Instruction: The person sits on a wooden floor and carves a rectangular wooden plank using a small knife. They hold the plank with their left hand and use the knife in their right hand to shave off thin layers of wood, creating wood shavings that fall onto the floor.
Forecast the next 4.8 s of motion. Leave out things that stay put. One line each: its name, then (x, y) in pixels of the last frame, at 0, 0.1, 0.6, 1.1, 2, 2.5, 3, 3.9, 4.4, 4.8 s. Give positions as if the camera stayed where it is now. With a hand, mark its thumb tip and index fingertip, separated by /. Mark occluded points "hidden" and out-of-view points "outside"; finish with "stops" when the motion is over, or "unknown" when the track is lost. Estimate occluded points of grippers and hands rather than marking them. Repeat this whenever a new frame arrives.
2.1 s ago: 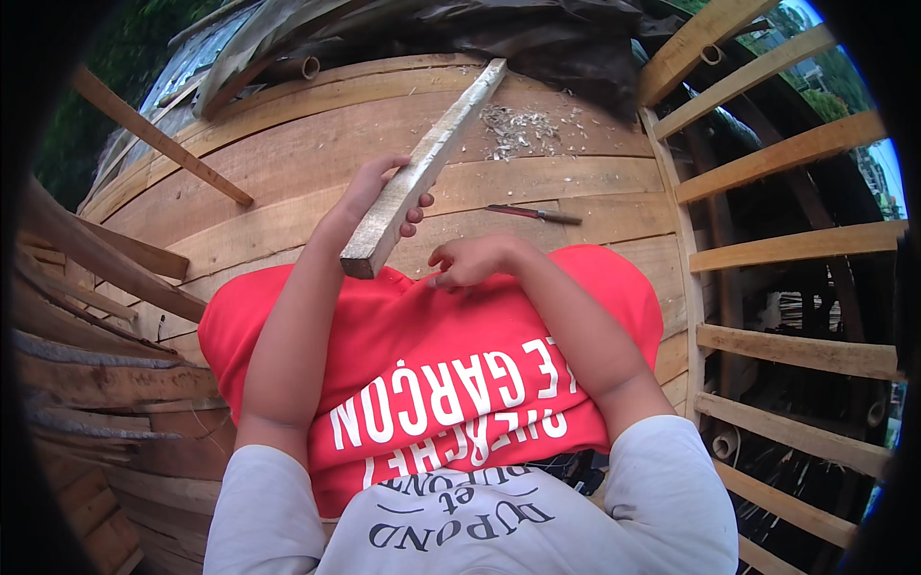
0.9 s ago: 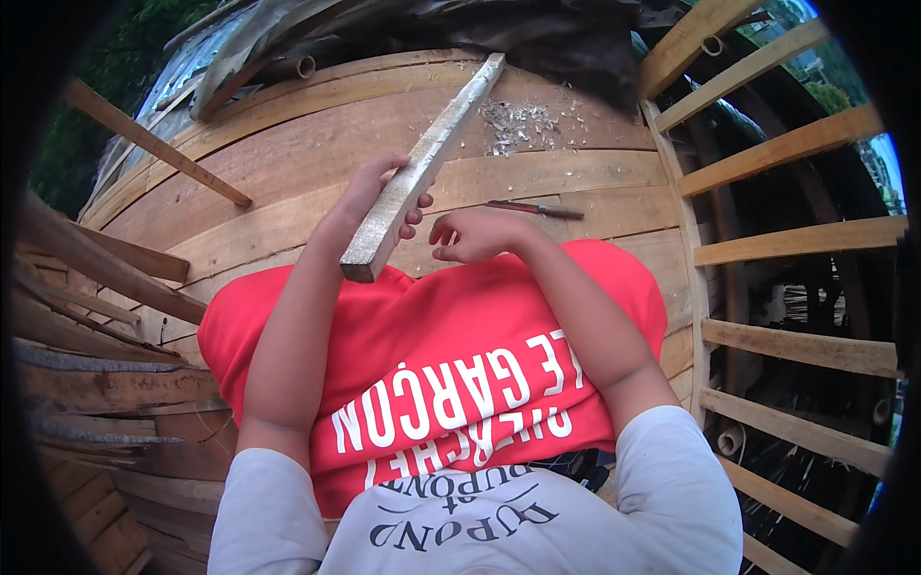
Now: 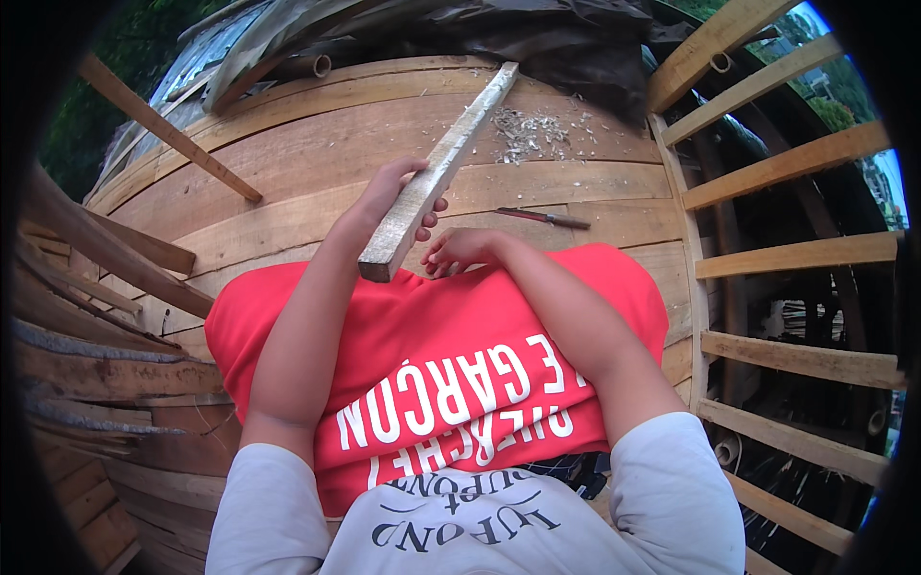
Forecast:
long pale wooden plank: (442, 162) (450, 162) (446, 162) (439, 155) (434, 154) (442, 145) (458, 134) (472, 150) (462, 148) (444, 147)
small knife with dark handle: (544, 218) (544, 218) (544, 218) (547, 229) (540, 88) (604, 126) (495, 15) (537, 56) (549, 57) (469, 81)
left hand: (427, 162)/(444, 185) (434, 161)/(451, 183) (433, 163)/(445, 184) (415, 159)/(432, 180) (410, 167)/(426, 190) (413, 156)/(431, 183) (420, 147)/(451, 170) (435, 191)/(455, 211) (416, 188)/(437, 207) (403, 182)/(426, 198)
right hand: (437, 244)/(432, 246) (453, 207)/(454, 203) (515, 194)/(523, 175) (558, 227)/(561, 212) (556, 121)/(561, 118) (608, 154)/(608, 157) (518, 144)/(520, 137) (533, 132)/(532, 154) (534, 135)/(533, 155) (465, 159)/(471, 181)

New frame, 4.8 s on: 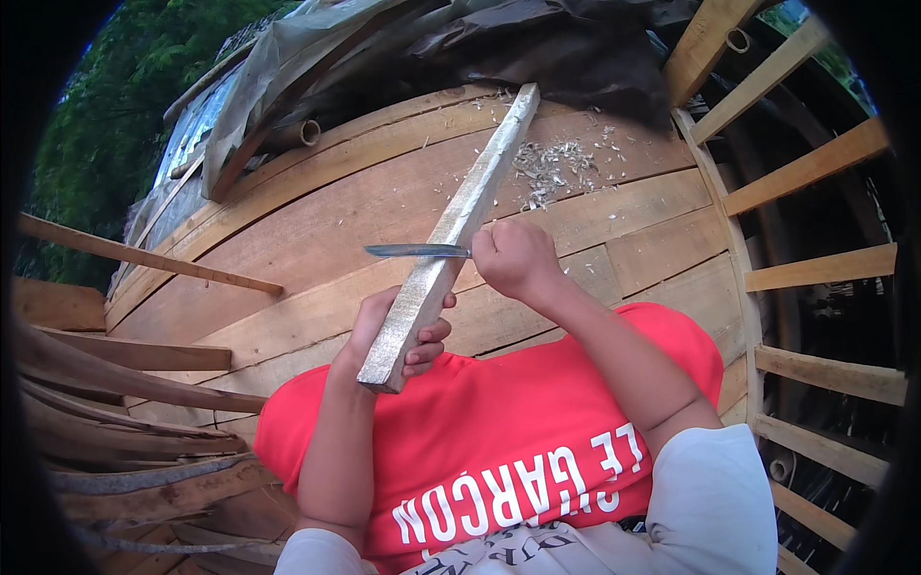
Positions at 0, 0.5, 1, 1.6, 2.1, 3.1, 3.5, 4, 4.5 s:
long pale wooden plank: (456, 230) (448, 225) (467, 213) (472, 217) (468, 221) (471, 220) (474, 220) (475, 223) (472, 233)
small knife with dark handle: (449, 252) (439, 231) (458, 221) (475, 180) (478, 210) (557, 122) (583, 124) (493, 168) (503, 171)
left hand: (419, 281)/(447, 296) (414, 282)/(444, 299) (429, 269)/(456, 285) (435, 268)/(461, 284) (433, 267)/(460, 284) (432, 269)/(460, 285) (432, 268)/(461, 285) (439, 276)/(466, 294) (439, 280)/(463, 302)
right hand: (484, 231)/(495, 248) (481, 220)/(492, 242) (489, 204)/(498, 219) (497, 191)/(502, 205) (499, 203)/(506, 222) (556, 142)/(575, 178) (570, 145)/(568, 155) (507, 172)/(523, 207) (512, 181)/(527, 215)

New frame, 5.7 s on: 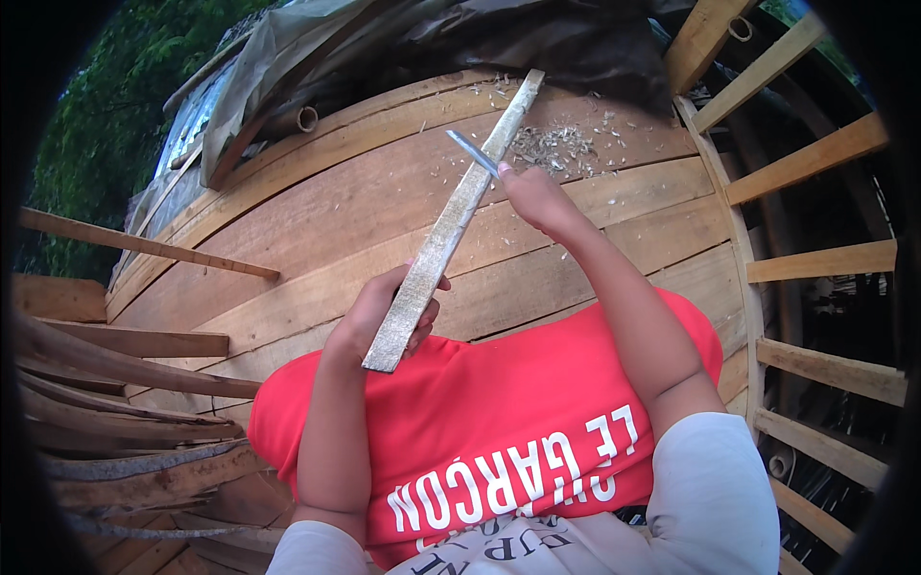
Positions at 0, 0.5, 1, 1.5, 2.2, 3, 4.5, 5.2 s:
small knife with dark handle: (488, 164) (487, 162) (502, 160) (501, 160) (483, 174) (478, 173) (482, 161) (446, 201)
left hand: (422, 266)/(447, 286) (418, 260)/(446, 286) (426, 263)/(452, 284) (428, 265)/(452, 287) (430, 259)/(454, 279) (421, 260)/(448, 281) (420, 255)/(448, 273) (411, 246)/(440, 275)
right hand: (497, 169)/(510, 206) (494, 171)/(506, 205) (502, 170)/(512, 202) (502, 172)/(510, 206) (495, 176)/(507, 215) (497, 175)/(506, 213) (495, 167)/(505, 207) (467, 197)/(490, 233)

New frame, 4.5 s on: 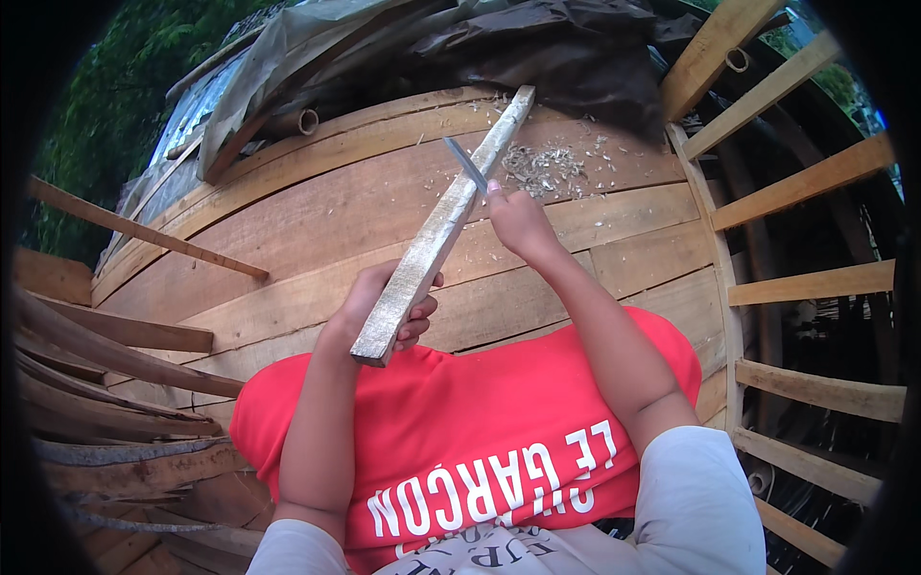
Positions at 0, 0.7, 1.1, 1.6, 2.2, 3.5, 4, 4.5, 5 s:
small knife with dark handle: (478, 177) (440, 214) (470, 181) (477, 180) (491, 173) (463, 190) (466, 198) (552, 136) (500, 165)
right hand: (490, 183)/(496, 223) (462, 210)/(481, 247) (476, 198)/(491, 234) (487, 184)/(499, 228) (503, 178)/(505, 214) (477, 190)/(489, 236) (460, 195)/(501, 229) (540, 147)/(556, 180) (504, 183)/(500, 184)

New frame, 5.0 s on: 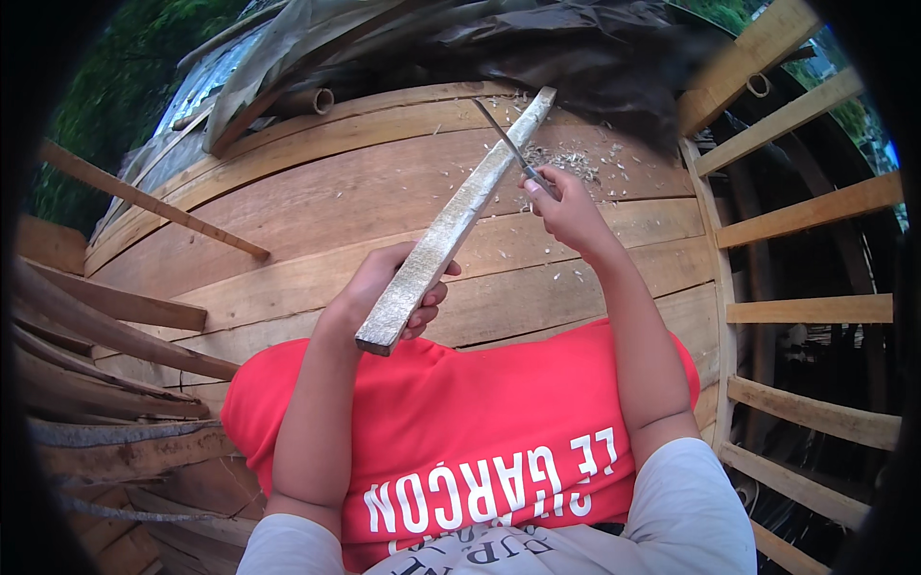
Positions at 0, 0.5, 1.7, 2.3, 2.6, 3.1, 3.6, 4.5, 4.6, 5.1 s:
long pale wooden plank: (456, 217) (458, 214) (468, 208) (476, 204) (475, 205) (471, 201) (503, 211) (504, 212) (480, 203) (495, 213)
small knife with dark handle: (522, 162) (489, 183) (420, 270) (442, 250) (446, 241) (471, 192) (508, 197) (515, 192) (489, 194) (536, 166)
left hand: (427, 247)/(454, 272) (396, 230)/(418, 248) (418, 263)/(433, 295) (429, 269)/(446, 289) (428, 270)/(444, 289) (428, 262)/(445, 280) (460, 271)/(475, 293) (462, 267)/(477, 292) (446, 260)/(460, 282) (460, 271)/(471, 293)
right hand: (525, 181)/(521, 181) (467, 204)/(476, 231) (455, 256)/(462, 280) (486, 226)/(495, 245) (482, 231)/(494, 249) (503, 198)/(511, 222) (542, 191)/(546, 210) (543, 187)/(545, 206) (522, 195)/(524, 214) (563, 174)/(566, 193)

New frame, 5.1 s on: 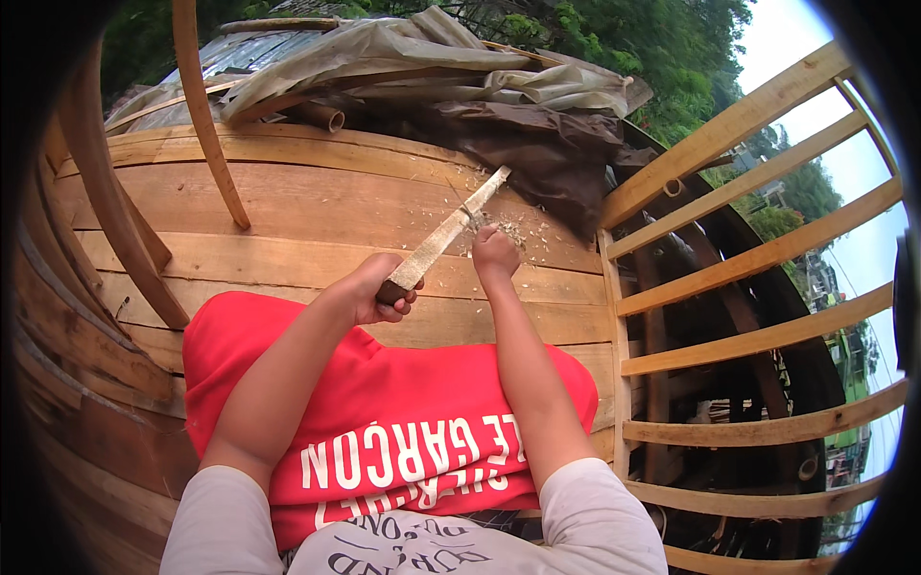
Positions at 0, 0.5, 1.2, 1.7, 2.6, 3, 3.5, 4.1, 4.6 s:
long pale wooden plank: (445, 233) (420, 225) (424, 230) (435, 226) (452, 237) (442, 224) (435, 227) (430, 222) (429, 217)
small knife with dark handle: (472, 218) (417, 233) (413, 256) (450, 218) (465, 233) (451, 215) (428, 226) (396, 242) (431, 210)
left hand: (409, 271)/(415, 287) (384, 260)/(391, 274) (386, 263)/(393, 279) (404, 263)/(411, 280) (417, 268)/(424, 287) (408, 258)/(418, 276) (393, 261)/(402, 281) (379, 255)/(390, 275) (376, 244)/(390, 267)
right hand: (491, 226)/(489, 244) (439, 235)/(440, 255) (437, 244)/(440, 264) (473, 225)/(470, 245) (481, 228)/(476, 245) (477, 224)/(473, 246) (454, 227)/(451, 248) (438, 230)/(435, 251) (458, 217)/(455, 241)

